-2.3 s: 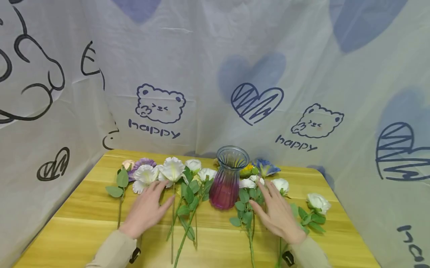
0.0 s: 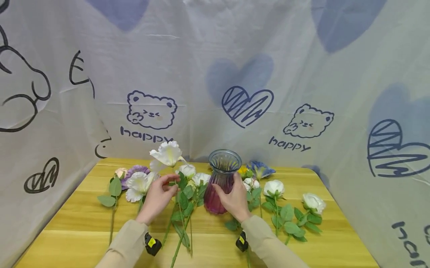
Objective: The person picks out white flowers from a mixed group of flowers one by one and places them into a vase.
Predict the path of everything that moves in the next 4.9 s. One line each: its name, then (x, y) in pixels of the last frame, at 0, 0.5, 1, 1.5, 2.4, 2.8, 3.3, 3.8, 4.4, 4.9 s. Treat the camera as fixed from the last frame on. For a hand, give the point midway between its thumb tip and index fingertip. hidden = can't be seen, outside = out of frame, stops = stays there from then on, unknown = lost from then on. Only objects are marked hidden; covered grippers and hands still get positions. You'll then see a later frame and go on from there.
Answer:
white iris with thin stem: (168, 156) (173, 140) (185, 103) (210, 60) (249, 121) (239, 147) stops
left hand: (179, 178) (180, 162) (191, 129) (214, 97) (235, 139) (220, 147) (204, 152) (182, 163) (175, 188) (175, 200)

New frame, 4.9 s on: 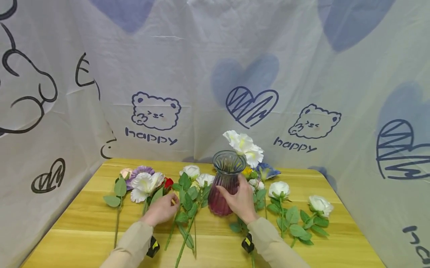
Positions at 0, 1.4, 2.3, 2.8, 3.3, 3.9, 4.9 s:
white rose with leafy stem: (191, 173) (191, 173) (190, 174) (194, 169) (184, 162) (182, 150) (188, 116)
left hand: (180, 201) (180, 203) (184, 196) (188, 193) (187, 192) (185, 187) (190, 164)

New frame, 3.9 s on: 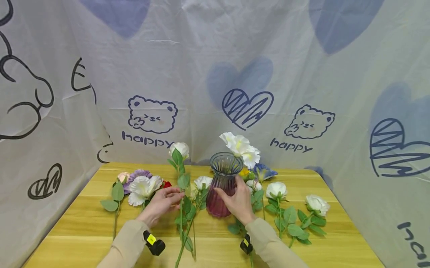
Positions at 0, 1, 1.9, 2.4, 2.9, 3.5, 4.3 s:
white rose with leafy stem: (179, 153) (184, 119) (193, 70) (211, 52) (239, 82) (251, 111) (240, 151)
left hand: (183, 189) (188, 166) (201, 132) (215, 124) (227, 142) (231, 155) (226, 163)

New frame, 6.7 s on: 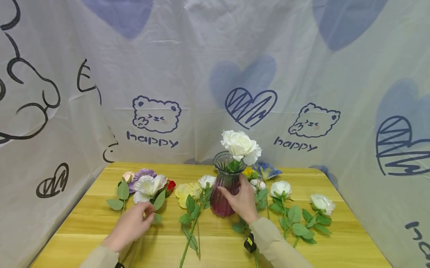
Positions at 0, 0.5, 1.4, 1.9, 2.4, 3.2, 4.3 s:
white iris with thin stem: (148, 188) (148, 188) (148, 188) (149, 188) (148, 187) (148, 187) (142, 155)
left hand: (158, 210) (147, 218) (154, 223) (151, 220) (153, 217) (156, 209) (158, 184)

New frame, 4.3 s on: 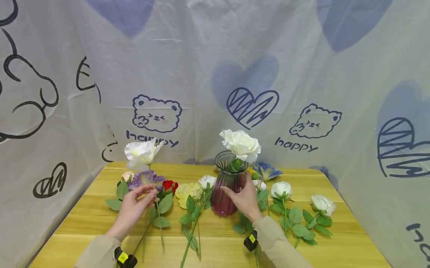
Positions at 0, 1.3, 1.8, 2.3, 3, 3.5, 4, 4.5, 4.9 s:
white iris with thin stem: (142, 155) (170, 82) (208, 97) (237, 126) (243, 143) (255, 157) (248, 156) (239, 165) (238, 165)
left hand: (158, 184) (196, 124) (220, 136) (228, 151) (231, 161) (236, 165) (232, 167) (225, 166) (209, 166)

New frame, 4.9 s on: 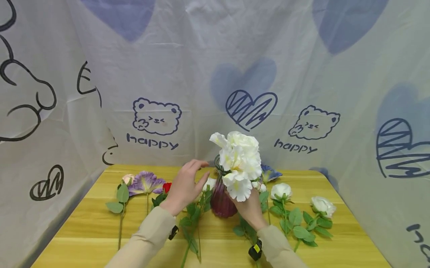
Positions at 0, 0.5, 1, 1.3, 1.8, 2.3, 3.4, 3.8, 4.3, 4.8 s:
white rose with leafy stem: (210, 185) (210, 185) (210, 185) (210, 185) (206, 185) (206, 186) (202, 189) (203, 187) (196, 168) (191, 147)
left hand: (209, 168) (194, 192) (195, 222) (196, 226) (196, 229) (188, 227) (165, 228) (167, 226) (173, 217) (176, 198)
right hand: (227, 184) (233, 194) (220, 223) (215, 230) (214, 231) (213, 232) (214, 231) (215, 230) (218, 227) (225, 215)

